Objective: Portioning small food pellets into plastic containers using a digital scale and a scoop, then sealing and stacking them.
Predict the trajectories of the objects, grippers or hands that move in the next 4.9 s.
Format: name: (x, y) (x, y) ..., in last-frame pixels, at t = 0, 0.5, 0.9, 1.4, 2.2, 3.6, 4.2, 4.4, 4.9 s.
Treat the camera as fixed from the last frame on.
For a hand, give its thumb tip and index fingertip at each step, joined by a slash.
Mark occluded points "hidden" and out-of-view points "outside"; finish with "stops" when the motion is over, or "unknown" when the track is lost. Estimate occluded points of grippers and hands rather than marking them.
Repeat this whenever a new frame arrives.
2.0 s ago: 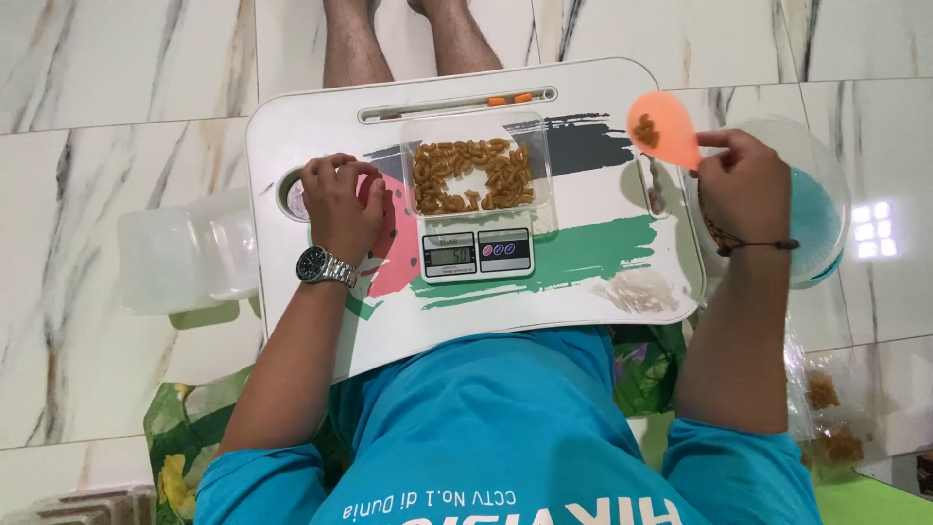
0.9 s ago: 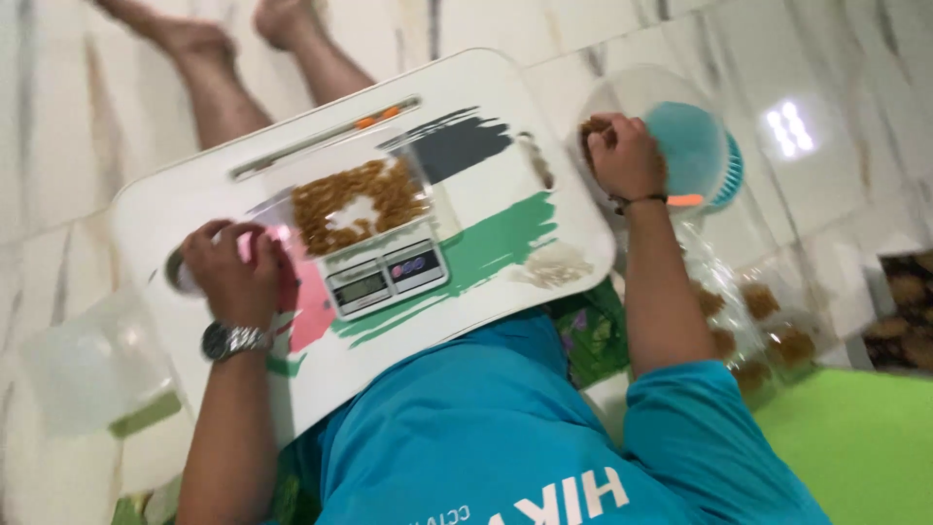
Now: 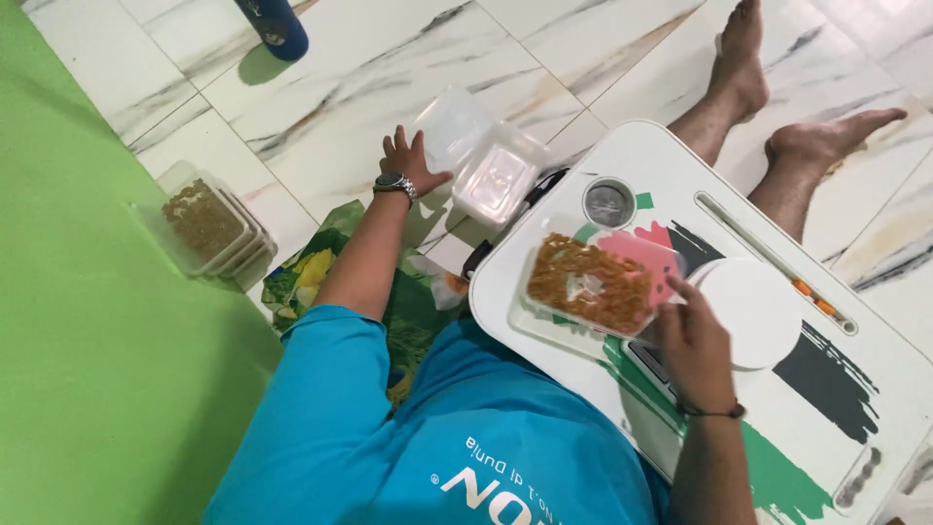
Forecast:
clear rectangular plastic container: (598, 280) (592, 279) (601, 270) (608, 269) (613, 270) (615, 267) (599, 266) (595, 267) (583, 267)
clear plastic lid: (450, 128) (449, 130) (589, 171) (620, 257) (676, 219) (660, 227) (612, 259) (601, 261) (589, 263)
left hand: (449, 175)/(418, 134) (444, 162)/(412, 116) (518, 236)/(530, 150) (527, 292)/(570, 221) (600, 307)/(555, 192) (579, 288)/(573, 187) (542, 309)/(589, 210) (531, 225)/(517, 210) (518, 234)/(516, 236)
right hand: (663, 305)/(667, 275) (648, 299)/(662, 273) (654, 292)/(657, 270) (678, 296)/(673, 277) (666, 289)/(666, 294) (686, 295)/(668, 280) (660, 294)/(674, 270) (652, 294)/(667, 270) (641, 299)/(657, 271)

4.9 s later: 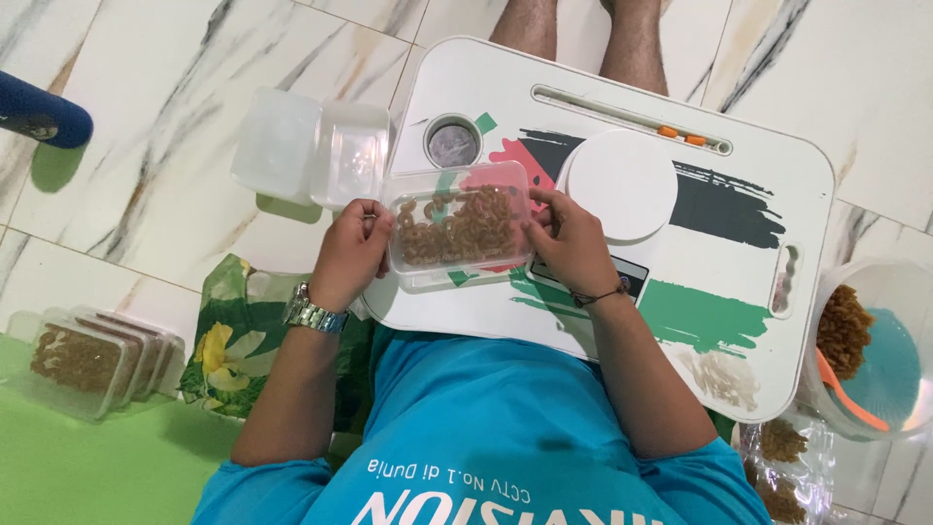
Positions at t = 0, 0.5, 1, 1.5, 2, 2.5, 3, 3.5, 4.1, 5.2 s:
clear rectangular plastic container: (458, 222) (457, 225) (450, 228) (454, 173) (260, 150) (84, 348) (78, 360) (58, 371) stops
clear plastic lid: (458, 216) (457, 218) (450, 220) (456, 164) (258, 142) (79, 343) (74, 357) (53, 371) stops
clear rectangular plastic container: (351, 155) (351, 155) (351, 155) (351, 155) (351, 155) (351, 155) (351, 155) (351, 155) (358, 172) (607, 181)
left hand: (384, 218)/(387, 221) (384, 216)/(382, 219) (367, 211)/(368, 214) (430, 241)/(404, 210) (263, 216)/(247, 217) (70, 383)/(80, 385) (88, 399)/(111, 413) (113, 370)/(138, 356) (386, 242)/(380, 220) (524, 182)/(545, 192)
right hand: (528, 225)/(533, 192) (528, 208)/(531, 197) (527, 209)/(529, 202) (521, 213)/(536, 162) (512, 225)/(507, 197) (503, 236)/(490, 227) (496, 244)/(486, 237) (485, 266)/(469, 260) (475, 262)/(460, 253) (695, 222)/(689, 181)

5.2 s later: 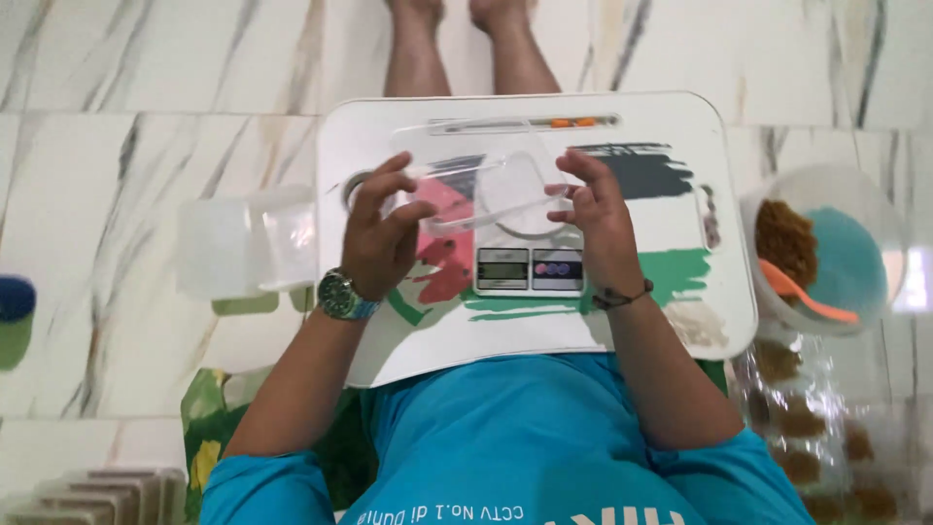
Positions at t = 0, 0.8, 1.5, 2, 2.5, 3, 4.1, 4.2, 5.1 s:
orange plastic scoop: (797, 295) (797, 295) (762, 266) (739, 263) (762, 245) (761, 242) (587, 158) (574, 156) (766, 236)
clear rectangular plastic container: (488, 178) (525, 167) stops
left hand: (417, 204)/(439, 206) (461, 182)/(458, 156) (427, 206)/(414, 176) (427, 210)/(416, 178) (426, 207)/(413, 178) (427, 206)/(414, 177) (439, 202)/(426, 173) (439, 200)/(425, 174) (431, 201)/(418, 175)
right hand: (581, 187)/(569, 153) (661, 194)/(667, 177) (767, 290)/(773, 285) (760, 280)/(753, 279) (783, 268)/(774, 268) (786, 269)/(776, 270) (622, 180)/(618, 173) (608, 177)/(609, 166) (780, 264)/(782, 255)

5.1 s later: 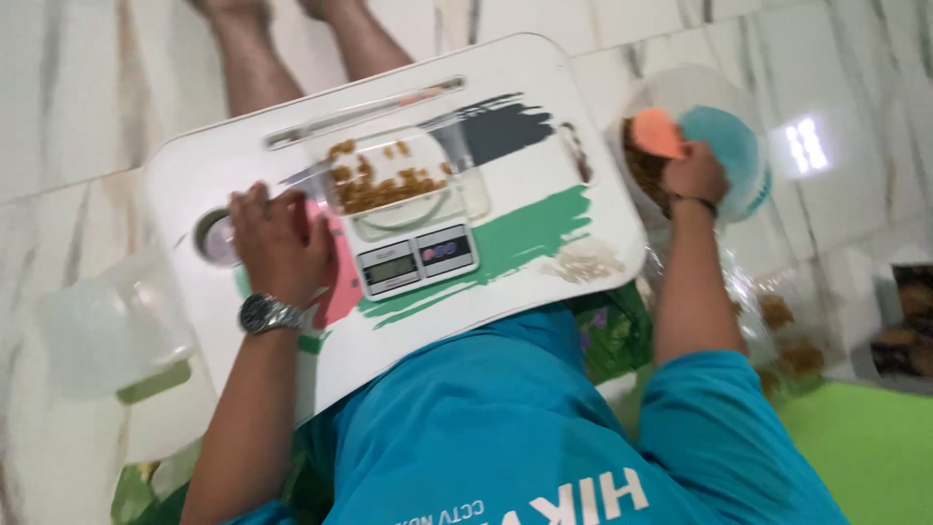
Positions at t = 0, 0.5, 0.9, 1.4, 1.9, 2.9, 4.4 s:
orange plastic scoop: (662, 137) (625, 168) (633, 146) (635, 140) (639, 137) (472, 114) (433, 114)
right hand: (682, 160)/(682, 150) (613, 154)/(645, 151) (659, 158)/(652, 168) (667, 152)/(655, 162) (673, 149)/(662, 162) (535, 112)/(520, 107) (480, 126)/(456, 106)

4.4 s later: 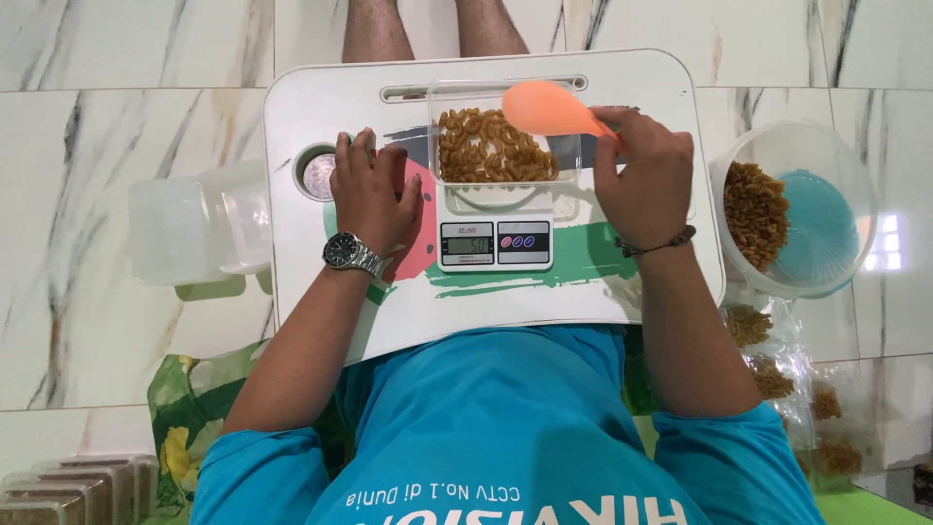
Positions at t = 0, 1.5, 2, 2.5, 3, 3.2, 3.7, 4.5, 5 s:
clear rectangular plastic container: (501, 136) (501, 136) (428, 164) (344, 264) (337, 270) (337, 270) (354, 274) stops
clear plastic lid: (166, 230) (166, 230) (166, 230) (166, 230) (170, 223) (244, 230) (343, 265) (349, 268) (350, 271)
left hand: (414, 177)/(400, 152) (407, 170)/(393, 142) (289, 154)/(263, 136) (234, 258)/(173, 247) (197, 249)/(118, 232) (284, 309)/(222, 237) (328, 312)/(262, 251) (287, 293)/(301, 307) (282, 291)/(294, 304)
right hand: (608, 138)/(592, 113) (688, 120)/(683, 124) (520, 168)/(508, 138) (423, 230)/(411, 207) (433, 205)/(433, 172) (428, 201)/(415, 182) (414, 221)/(404, 197) (412, 218)/(415, 207) (419, 228)/(415, 218)

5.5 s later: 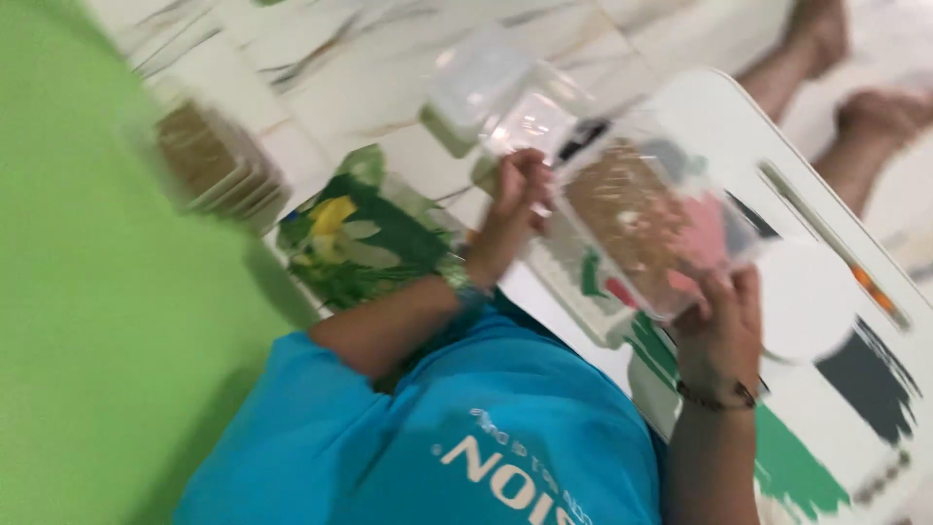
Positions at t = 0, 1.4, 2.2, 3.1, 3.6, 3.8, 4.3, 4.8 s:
clear rectangular plastic container: (649, 219) (177, 126) (186, 141) (168, 140) stops
clear plastic lid: (652, 211) (172, 120) (180, 138) (161, 137) stops
clear rectangular plastic container: (532, 124) (532, 124) (532, 124) (532, 124) (546, 129) (549, 129) (672, 150) (915, 332)
left hand: (536, 174)/(540, 155) (146, 153)/(148, 192) (184, 197)/(166, 210) (518, 196)/(523, 173) (529, 188)/(527, 183) (529, 182)/(531, 184) (616, 150)/(625, 156) (749, 277)/(749, 295)
right hand: (714, 279)/(718, 272) (632, 270)/(615, 260) (629, 272)/(605, 265) (621, 277)/(596, 267) (626, 274)/(603, 265) (628, 274)/(604, 265) (724, 298)/(718, 275) (873, 408)/(866, 391)

